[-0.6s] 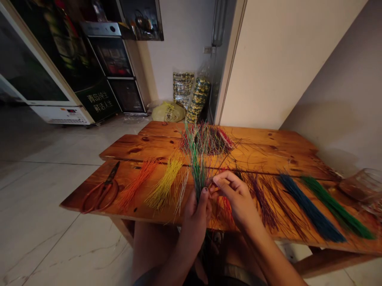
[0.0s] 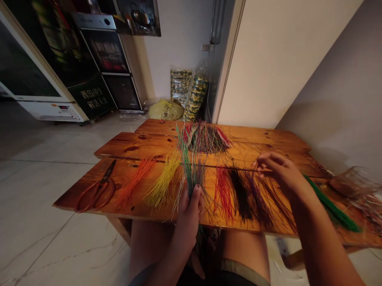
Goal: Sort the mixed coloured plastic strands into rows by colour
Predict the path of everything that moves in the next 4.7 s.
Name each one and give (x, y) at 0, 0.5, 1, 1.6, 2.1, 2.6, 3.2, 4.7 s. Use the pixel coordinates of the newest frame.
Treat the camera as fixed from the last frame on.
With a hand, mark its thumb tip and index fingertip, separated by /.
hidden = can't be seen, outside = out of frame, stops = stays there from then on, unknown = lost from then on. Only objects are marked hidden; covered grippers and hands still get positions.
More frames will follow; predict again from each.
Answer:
bundle of mixed green and grey plastic strands: (192, 173) (199, 176) (200, 177) (201, 177) (196, 177) (181, 180) (195, 179) (175, 177)
left hand: (202, 186)/(199, 193) (208, 191)/(208, 200) (210, 191)/(209, 201) (211, 192)/(212, 200) (202, 191)/(203, 199) (190, 191)/(192, 200) (202, 193)/(203, 199) (188, 187)/(187, 198)
right hand: (259, 160)/(258, 165) (226, 174)/(222, 174) (267, 151)/(265, 155) (211, 184)/(211, 192) (230, 168)/(228, 173) (200, 173)/(205, 178) (209, 183)/(205, 190) (287, 183)/(284, 190)

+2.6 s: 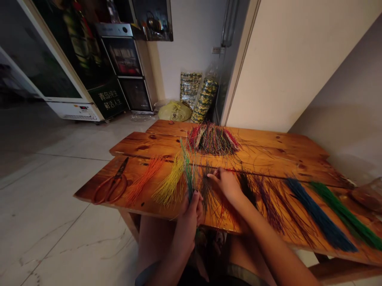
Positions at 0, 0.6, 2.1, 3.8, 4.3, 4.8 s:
bundle of mixed green and grey plastic strands: (190, 180) (204, 180) (185, 177) (180, 184) (182, 179) (183, 173)
left hand: (199, 191)/(200, 200) (211, 194)/(211, 201) (197, 187)/(195, 197) (200, 198)/(198, 207) unknown
right hand: (208, 174)/(213, 179) (218, 184)/(214, 191) (301, 190)/(297, 197) (247, 216)/(241, 217) unknown

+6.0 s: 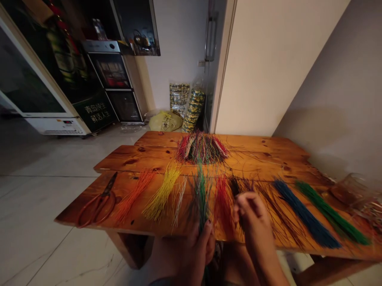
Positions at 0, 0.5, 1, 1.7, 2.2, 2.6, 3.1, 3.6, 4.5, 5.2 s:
bundle of mixed green and grey plastic strands: (202, 205) (153, 217) (198, 212) (211, 210) (170, 211) (172, 206) (170, 211) (174, 211) (192, 205) (186, 205)
left hand: (210, 222)/(208, 238) (166, 236)/(165, 246) (203, 236)/(198, 258) (219, 226)/(220, 241) (180, 226)/(176, 244) (180, 226)/(180, 238) (179, 231)/(178, 241) (183, 230)/(185, 242) (200, 222)/(201, 233) (192, 220)/(196, 229)

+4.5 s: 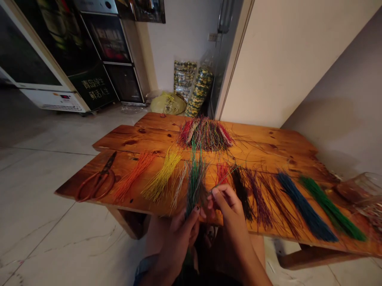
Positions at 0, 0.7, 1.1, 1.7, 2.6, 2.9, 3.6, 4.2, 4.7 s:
bundle of mixed green and grey plastic strands: (193, 191) (186, 190) (197, 189) (203, 196) (199, 204) (199, 203) (168, 174) (180, 162) (184, 162)
small bunch of green plastic strands: hidden hidden hidden (221, 165) (236, 162) (233, 163) (275, 165) (241, 159) (234, 158)
left hand: (202, 208)/(200, 218) (192, 205)/(195, 214) (192, 210)/(194, 197) (184, 217)/(189, 204) (190, 222)/(195, 216) (192, 221)/(195, 214) (180, 189)/(178, 201) (193, 177)/(188, 198) (195, 179)/(204, 192)
right hand: (215, 191)/(213, 198) (246, 180)/(246, 183) (228, 169)/(226, 167) (217, 169)/(212, 172) (259, 140)/(254, 144) (250, 143)/(245, 148) (304, 128)/(300, 136) (252, 137)/(246, 146) (242, 138)/(238, 148)

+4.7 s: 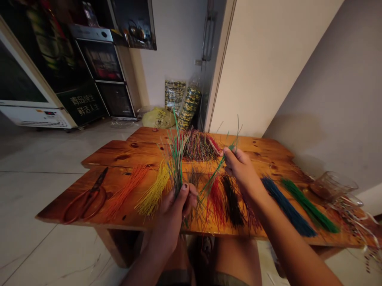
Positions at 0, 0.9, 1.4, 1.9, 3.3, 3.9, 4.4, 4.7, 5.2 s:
bundle of mixed green and grey plastic strands: (177, 171) (216, 177) (217, 179) (216, 183) (206, 180) (159, 169) (151, 165) (160, 166) (171, 167)
small bunch of green plastic strands: (220, 165) (208, 161) (201, 167) (203, 167) (220, 164) (240, 163) (227, 177) (222, 182) (225, 182)
left hand: (187, 185)/(195, 197) (195, 183)/(208, 172) (195, 185)/(208, 171) (190, 194)/(207, 174) (185, 197)/(200, 175) (161, 188)/(165, 173) (167, 173)/(171, 161) unknown
right hand: (224, 149)/(222, 156) (214, 151)/(210, 159) (214, 153)/(212, 161) (217, 154)/(213, 160) (234, 153)/(231, 159) (257, 150)/(254, 157) (241, 149)/(241, 161) (239, 150)/(239, 162) (253, 153)/(252, 172)

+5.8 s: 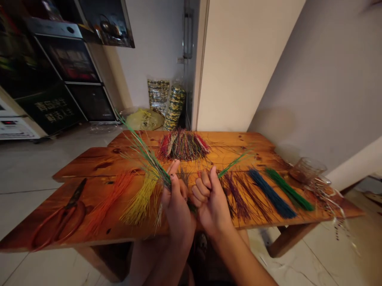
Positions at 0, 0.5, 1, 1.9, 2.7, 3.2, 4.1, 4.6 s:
bundle of mixed green and grey plastic strands: (161, 172) (162, 177) (179, 173) (180, 177) (171, 187) (109, 200) (83, 211) (131, 192)
small bunch of green plastic strands: (220, 175) (290, 188) hidden hidden hidden hidden hidden hidden
left hand: (177, 174)/(177, 163) (174, 182)/(184, 172) (189, 181)/(195, 171) (192, 187)/(200, 177) (181, 196)/(185, 188) (135, 200)/(138, 188) (109, 209)/(113, 210) (145, 198)/(148, 199)
right hand: (215, 167)/(211, 189) (294, 185)/(298, 190) (277, 178)/(277, 177) (210, 197)/(209, 206) (207, 215)/(208, 233) (195, 186)/(193, 195) (152, 204)/(158, 209) (261, 165)/(255, 165)

